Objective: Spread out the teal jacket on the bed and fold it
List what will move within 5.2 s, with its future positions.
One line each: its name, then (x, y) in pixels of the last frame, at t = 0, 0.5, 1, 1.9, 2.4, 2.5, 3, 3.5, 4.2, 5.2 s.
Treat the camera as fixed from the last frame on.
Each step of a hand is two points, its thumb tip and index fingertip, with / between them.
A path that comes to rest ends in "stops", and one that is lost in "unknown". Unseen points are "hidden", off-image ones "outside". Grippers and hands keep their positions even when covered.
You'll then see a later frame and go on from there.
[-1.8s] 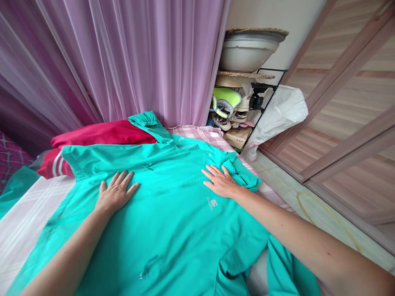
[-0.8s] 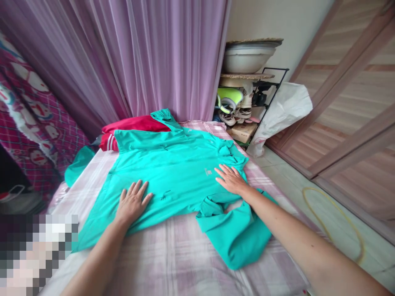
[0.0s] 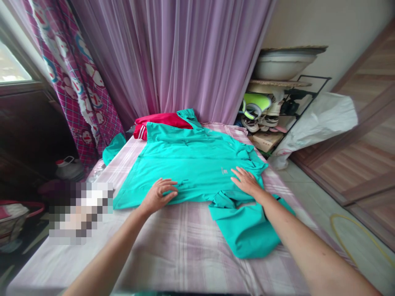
left hand: (176, 194)/(177, 192) (184, 210)/(183, 213) (166, 195)/(165, 181) (135, 179)/(131, 177) (141, 165)/(137, 169) (142, 162)/(138, 166) (142, 158)/(139, 157) (160, 164)/(158, 157) (159, 163)/(156, 156) (173, 179)/(171, 172)
right hand: (232, 178)/(230, 170) (215, 209)/(215, 211) (215, 193)/(212, 180) (216, 193)/(213, 181) (216, 194)/(213, 183) (216, 193)/(213, 183) (216, 188)/(213, 180) (208, 171)/(207, 164) (233, 171)/(234, 164) (209, 181)/(209, 171)

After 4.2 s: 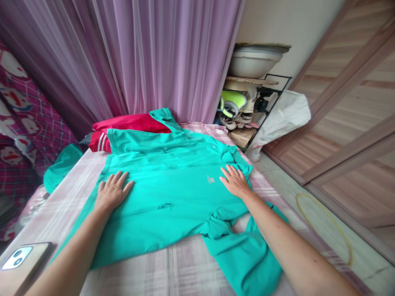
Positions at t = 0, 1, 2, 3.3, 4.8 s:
left hand: (131, 182)/(127, 173) (152, 204)/(149, 193) (120, 235)/(119, 222) (136, 218)/(134, 203) (128, 220)/(128, 208)
right hand: (220, 177)/(220, 169) (197, 198)/(196, 183) (228, 201)/(227, 190) (233, 203)/(230, 193) (230, 204)/(227, 194)

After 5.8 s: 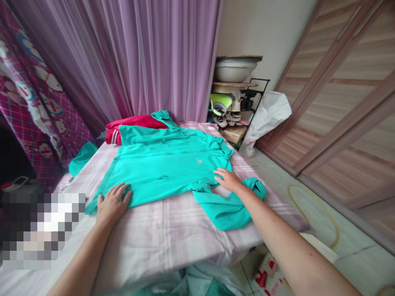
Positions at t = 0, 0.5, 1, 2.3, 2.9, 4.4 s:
left hand: (130, 191)/(130, 185) (132, 196)/(131, 196) (138, 199)/(135, 196) (137, 199)/(135, 196) (136, 197)/(134, 197) (121, 121)/(104, 118)
right hand: (215, 176)/(213, 172) (234, 176)/(229, 173) (233, 175)/(236, 177) unknown

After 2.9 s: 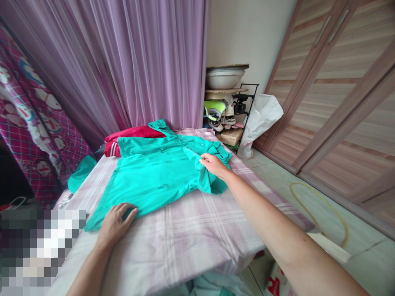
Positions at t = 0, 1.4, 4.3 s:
teal jacket: (167, 171) (169, 169) (172, 159)
left hand: (138, 210)/(136, 209) (120, 135)/(104, 133) (127, 188)/(130, 187)
right hand: (198, 161)/(198, 163) (221, 173)/(228, 179) (226, 157)/(225, 163)

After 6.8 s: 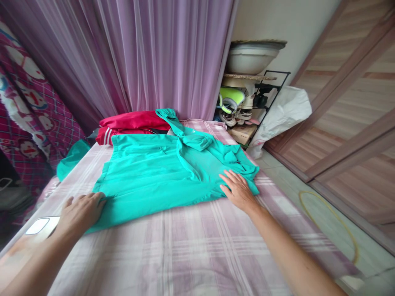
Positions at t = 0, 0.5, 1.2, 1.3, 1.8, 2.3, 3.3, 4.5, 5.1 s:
left hand: (104, 200)/(102, 202) (165, 202)/(165, 190) (124, 206)/(122, 191) (126, 209)/(124, 192) (125, 216)/(130, 198) (144, 198)/(145, 194) (172, 192)/(175, 185) (195, 172)/(192, 175) (190, 176)/(186, 172)
right hand: (220, 186)/(217, 178) (204, 184)/(201, 172) (211, 193)/(210, 180) (219, 196)/(215, 184) (247, 197)/(231, 192) (215, 184)/(208, 179) (190, 119)/(193, 114) (207, 164)/(209, 158) (207, 164)/(209, 158)

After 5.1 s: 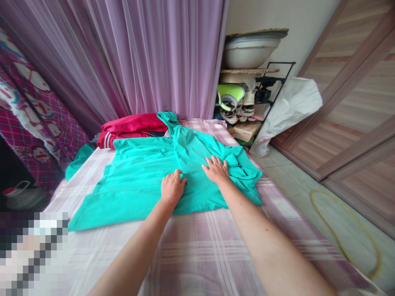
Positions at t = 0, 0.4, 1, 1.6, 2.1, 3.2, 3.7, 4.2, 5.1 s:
teal jacket: (172, 174) (168, 175) (169, 174) (169, 175) (174, 173) (177, 177) (174, 181) stops
left hand: (185, 178)/(182, 173) (196, 195)/(196, 182) (196, 195)/(196, 182) (197, 195)/(196, 182) (191, 197)/(192, 183) (183, 139)/(181, 138) (165, 147)/(165, 141) (165, 136)/(162, 136) (178, 143)/(183, 139)
right hand: (203, 165)/(207, 158) (198, 171)/(199, 162) (243, 183)/(241, 176) (231, 183)/(227, 176) (220, 196)/(219, 185) (220, 201)/(219, 187) stops

